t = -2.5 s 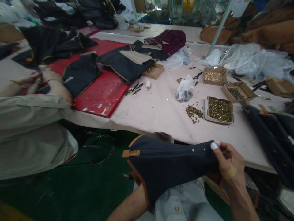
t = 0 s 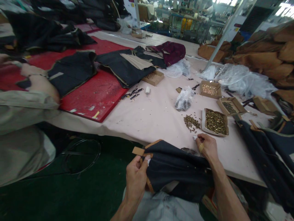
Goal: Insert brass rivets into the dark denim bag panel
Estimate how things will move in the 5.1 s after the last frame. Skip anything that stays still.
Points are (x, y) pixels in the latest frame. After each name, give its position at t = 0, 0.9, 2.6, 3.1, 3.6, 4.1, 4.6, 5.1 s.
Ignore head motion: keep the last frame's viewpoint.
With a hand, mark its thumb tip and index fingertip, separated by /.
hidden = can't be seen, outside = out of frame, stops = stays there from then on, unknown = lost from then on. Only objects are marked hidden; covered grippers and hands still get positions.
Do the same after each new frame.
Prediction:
dark denim bag panel with tan leather trim: (175, 171) (182, 180) (190, 174) (182, 170) (183, 169) (182, 170) (185, 176) (188, 185)
small brass rivet: hidden (196, 139) (167, 158) hidden hidden hidden hidden hidden
small brass rivet: hidden hidden hidden hidden hidden (192, 134) (194, 139) (169, 170)
left hand: (151, 157)/(150, 159) (149, 159)/(148, 166) unknown
right hand: (197, 139)/(196, 138) (197, 143)/(198, 144) (171, 158)/(172, 160) (200, 140)/(199, 139) (196, 140)/(192, 139) (195, 140)/(190, 139) (196, 143)/(196, 141) (178, 174)/(176, 168)

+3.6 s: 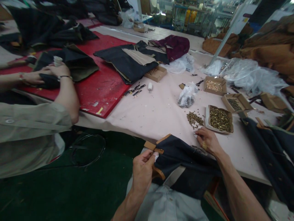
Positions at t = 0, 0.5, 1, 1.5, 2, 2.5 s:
dark denim bag panel with tan leather trim: (185, 165) (184, 166) (187, 172) (190, 180) (194, 184) (194, 196)
small brass rivet: hidden (195, 131) (197, 136) (171, 166) (166, 173) hidden
right hand: (198, 137)/(194, 136) (197, 137)/(193, 136) (198, 140)/(199, 137) (181, 170)/(178, 164) (174, 178)/(172, 178) (188, 177)/(191, 167)

